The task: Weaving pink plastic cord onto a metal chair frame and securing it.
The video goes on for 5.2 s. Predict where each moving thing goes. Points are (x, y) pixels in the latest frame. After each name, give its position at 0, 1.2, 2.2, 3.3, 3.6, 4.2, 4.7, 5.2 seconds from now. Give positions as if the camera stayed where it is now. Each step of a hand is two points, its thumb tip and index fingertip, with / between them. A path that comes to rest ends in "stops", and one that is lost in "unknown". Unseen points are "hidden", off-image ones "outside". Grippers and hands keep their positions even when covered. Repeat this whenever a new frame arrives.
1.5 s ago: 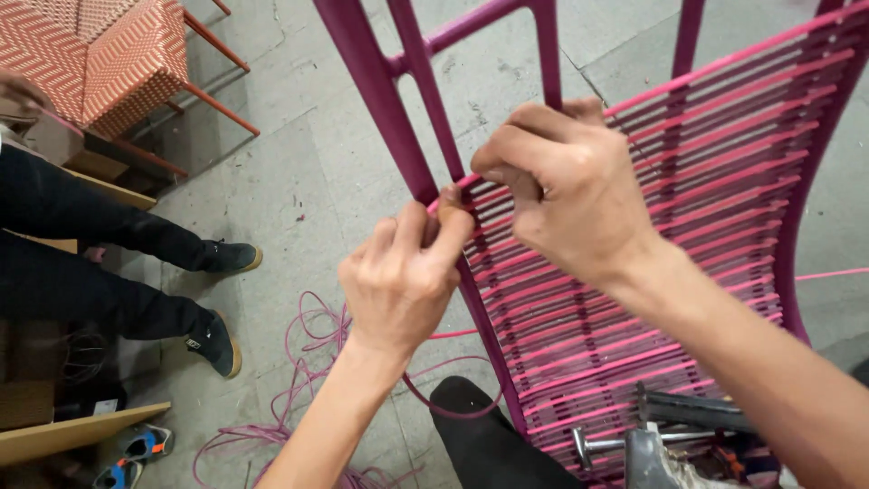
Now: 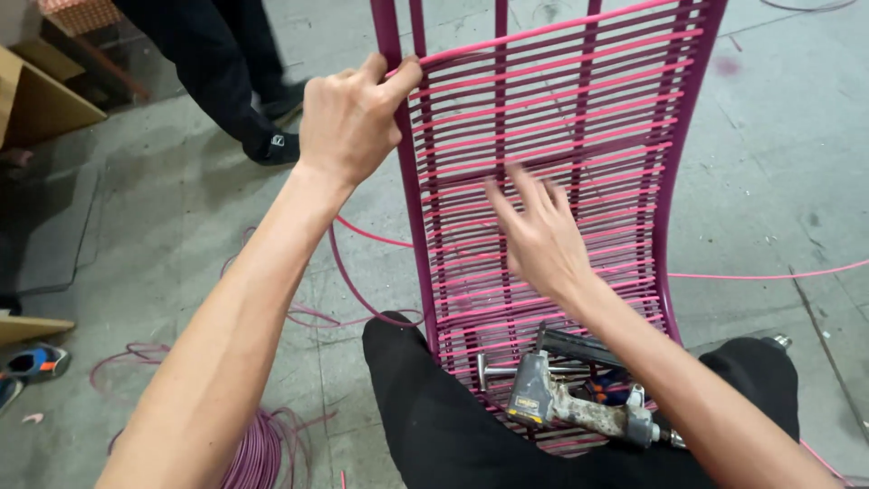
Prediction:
grey pneumatic staple gun: (563, 398) (505, 223) (478, 217) (456, 194) (518, 379) (504, 394) stops
cream-handled cutters: hidden (622, 361) (622, 361) (622, 361) (622, 361) (622, 361) (612, 370) (603, 270)
pink plastic cord: (414, 65) (401, 89) (397, 88) (407, 95) (397, 97) (399, 103) (383, 122) (397, 95)
purple plastic cord: (353, 288) (357, 256) (351, 225) (352, 278) (355, 290) (351, 290) (322, 260) (378, 220)
left hand: (399, 96)/(416, 66) (396, 112)/(411, 88) (396, 103)/(407, 95) (389, 118)/(410, 92) (383, 133)/(405, 88) (390, 127)/(413, 89) (325, 108)/(325, 110) (408, 95)/(396, 99)
right hand: (514, 226)/(491, 179) (460, 236)/(466, 219) (452, 242)/(451, 212) (446, 249)/(457, 199) (522, 412)/(498, 359) (600, 386)/(563, 355) (630, 397)/(607, 366) (552, 304)/(547, 262)

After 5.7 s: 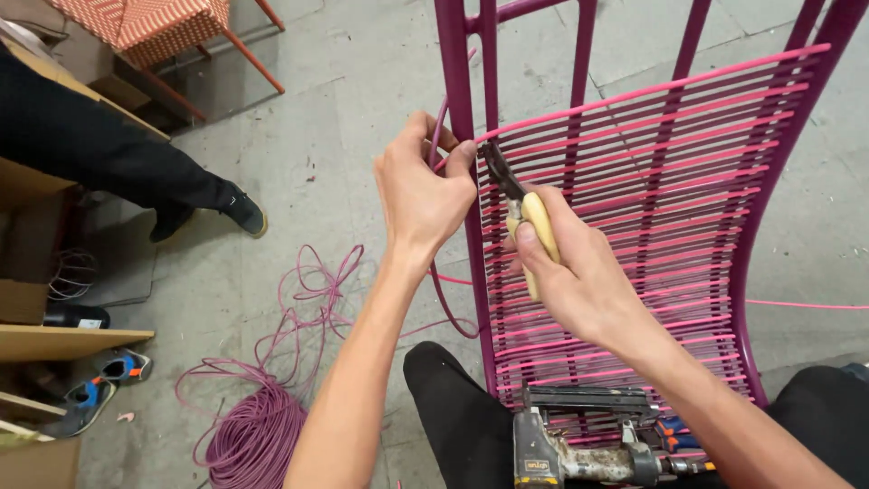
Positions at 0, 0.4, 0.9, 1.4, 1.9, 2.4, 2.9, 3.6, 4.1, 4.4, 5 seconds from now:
cream-handled cutters: (523, 217) (514, 205) (513, 201) (515, 192) (509, 166) (533, 258) (603, 353) (645, 383) stops
pink plastic cord: (455, 153) (455, 153) (448, 153) (446, 158) (456, 148) (431, 159) (446, 144) (581, 233) (662, 229) (679, 191) (636, 182)
purple plastic cord: (437, 283) (437, 281) (438, 277) (438, 280) (441, 280) (443, 277) (417, 123) (584, 182) (686, 184) (683, 179) (636, 170)
left hand: (465, 143)/(447, 151) (463, 145)/(444, 156) (461, 141)/(440, 158) (459, 144)/(439, 158) (456, 145)/(445, 161) (454, 126)/(434, 152) (466, 126)/(456, 138) (582, 212)/(575, 203) (666, 227)/(648, 226) (678, 200)/(670, 190) (601, 213)/(592, 208)
right hand: (519, 224)/(514, 194) (508, 221)/(508, 184) (505, 220)/(505, 189) (503, 209)/(504, 184) (504, 169)/(527, 194) (545, 267)/(552, 271) (605, 377)/(606, 343) (653, 245)/(645, 210) (735, 158)/(731, 108) (710, 155)/(694, 145) (687, 139)/(699, 147)

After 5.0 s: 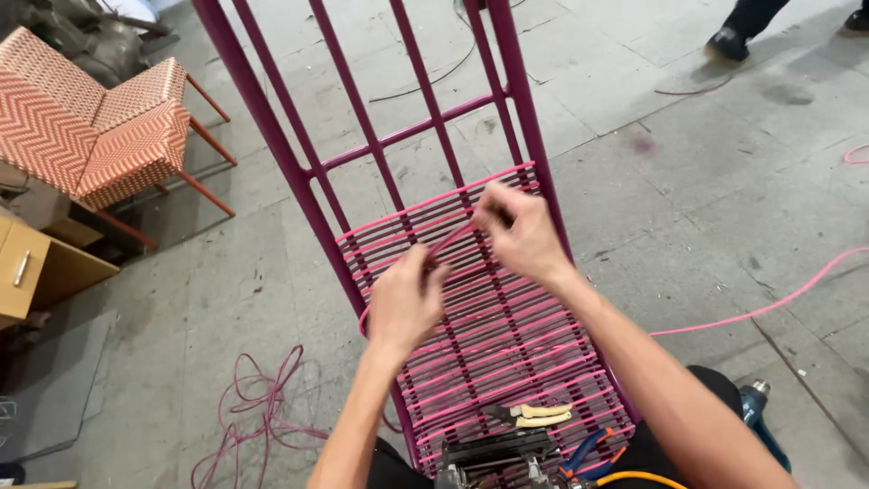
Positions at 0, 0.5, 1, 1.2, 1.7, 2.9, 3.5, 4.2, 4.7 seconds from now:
pink plastic cord: (448, 244) (361, 128) (206, 308) (496, 130) (504, 169) (620, 301) (455, 211) (392, 273) (354, 262)
purple plastic cord: (451, 236) (213, 368) (240, 437) (497, 121) (505, 164) hidden (413, 229) (380, 273) (355, 256)
left hand: (436, 269)/(431, 266) (156, 174)/(167, 167) (297, 92)/(324, 84) (459, 155)/(444, 154) (481, 172)/(479, 168) unknown
right hand: (475, 213)/(485, 218) (466, 159)/(466, 176) (585, 44)/(583, 81) (563, 110)/(569, 133) (527, 161)/(532, 167) (598, 307)/(615, 289) (466, 258)/(456, 234) (517, 220)/(503, 192) (537, 239)/(524, 235)

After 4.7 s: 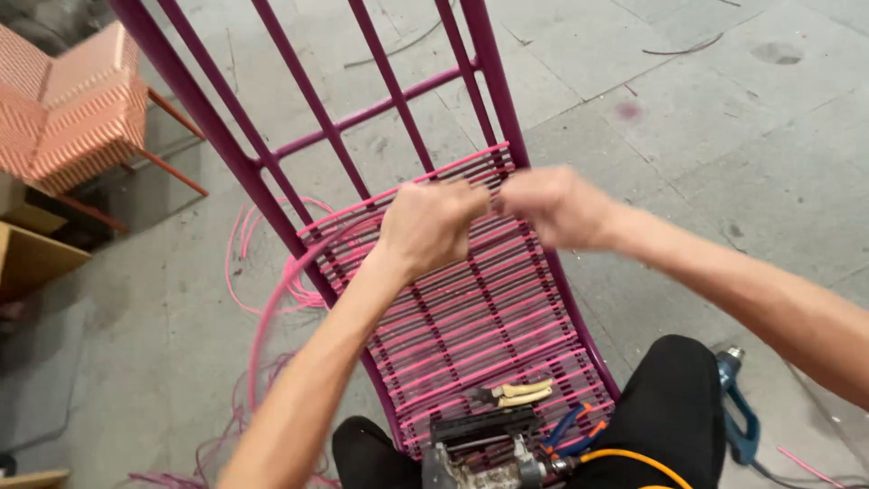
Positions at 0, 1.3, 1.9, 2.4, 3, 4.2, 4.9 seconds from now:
pink plastic cord: (326, 247) (379, 226) (368, 233) (376, 248) (482, 168) (385, 240) (385, 221)
purple plastic cord: (326, 240) (369, 232) (362, 230) (370, 245) (481, 160) (379, 237) (379, 218)
left hand: (467, 217)/(478, 210) (463, 148)/(464, 146) (469, 154)/(469, 146) (471, 160)/(470, 159) (481, 164)/(477, 176) (465, 151)/(468, 142) (463, 163)/(477, 136)
right hand: (519, 211)/(504, 208) (506, 120)/(497, 118) (496, 136)/(485, 138) (492, 149)/(488, 154) (494, 147)/(491, 156) (512, 121)/(508, 118) (497, 127)/(496, 119)

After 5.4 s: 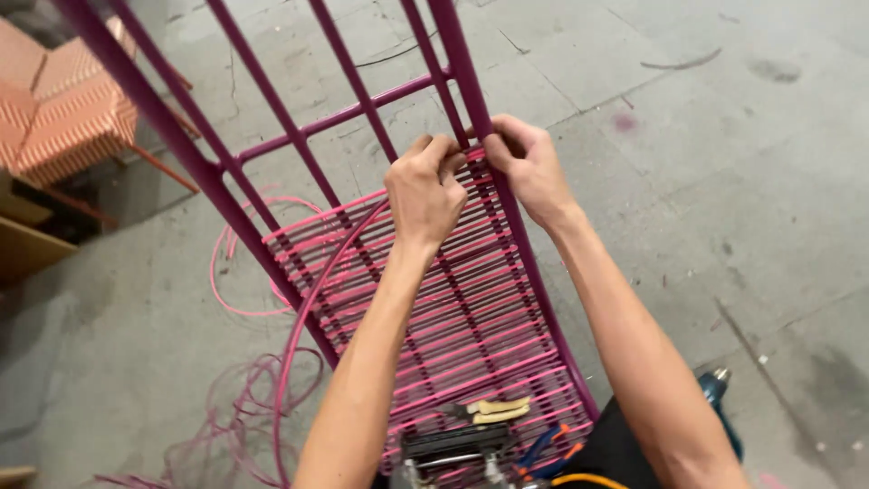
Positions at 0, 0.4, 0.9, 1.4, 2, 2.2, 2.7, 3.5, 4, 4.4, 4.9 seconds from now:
pink plastic cord: (346, 247) (331, 255) (315, 254) (309, 252) (305, 265) (304, 262) (309, 261) (310, 259) (309, 259) (312, 255) (316, 254)
purple plastic cord: (342, 242) (326, 251) (307, 252) (302, 251) (296, 263) (296, 261) (300, 259) (303, 258) (301, 257) (304, 254) (308, 253)
left hand: (454, 156)/(455, 155) (438, 153)/(439, 151) (420, 161)/(427, 143) (427, 150)/(421, 153) (415, 159)/(422, 152) (415, 156)/(425, 148) (415, 157)/(431, 146) (422, 157)/(433, 146) stops
right hand: (484, 137)/(471, 134) (477, 138)/(477, 122) (461, 144)/(454, 137) (454, 147)/(446, 144) (459, 140)/(446, 142) (456, 140)/(445, 139) (463, 152)/(461, 140) (462, 149)/(454, 144) (470, 141)/(466, 136) (456, 128)/(455, 128) (450, 126)/(452, 126)

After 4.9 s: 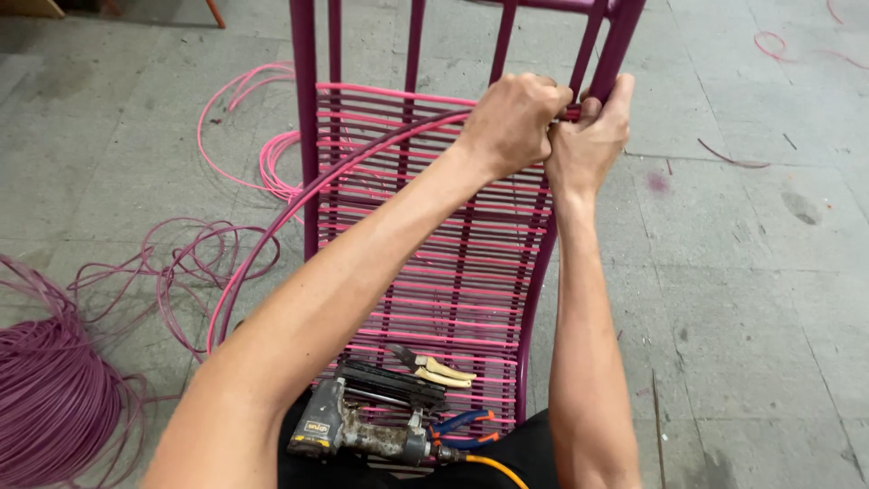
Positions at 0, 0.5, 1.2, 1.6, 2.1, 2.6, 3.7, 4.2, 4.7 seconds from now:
grey pneumatic staple gun: (356, 421) (356, 421) (353, 415) (405, 382) (647, 266) (623, 243) (621, 244) (450, 400) (400, 435)
pink plastic cord: (380, 147) (393, 144) (405, 153) (412, 159) (443, 154) (446, 149) (441, 162) (447, 166) (440, 179)
purple plastic cord: (373, 141) (387, 139) (400, 145) (407, 153) (438, 147) (443, 142) (438, 154) (432, 161) (422, 172)
left hand: (540, 114)/(552, 110) (541, 115)/(556, 117) (542, 134)/(558, 130) (563, 134)/(580, 128) (570, 149)/(594, 138) (564, 150)/(591, 135) (570, 150)/(589, 144) (587, 145)/(602, 130) (602, 155)/(591, 146)
right hand: (582, 96)/(587, 96) (615, 176)/(612, 172) (392, 482)/(346, 403) (399, 420)/(405, 368) (583, 274)/(601, 264) (560, 266)/(578, 257) (560, 270)/(587, 252) (434, 431)/(444, 353) (447, 380)/(439, 364)

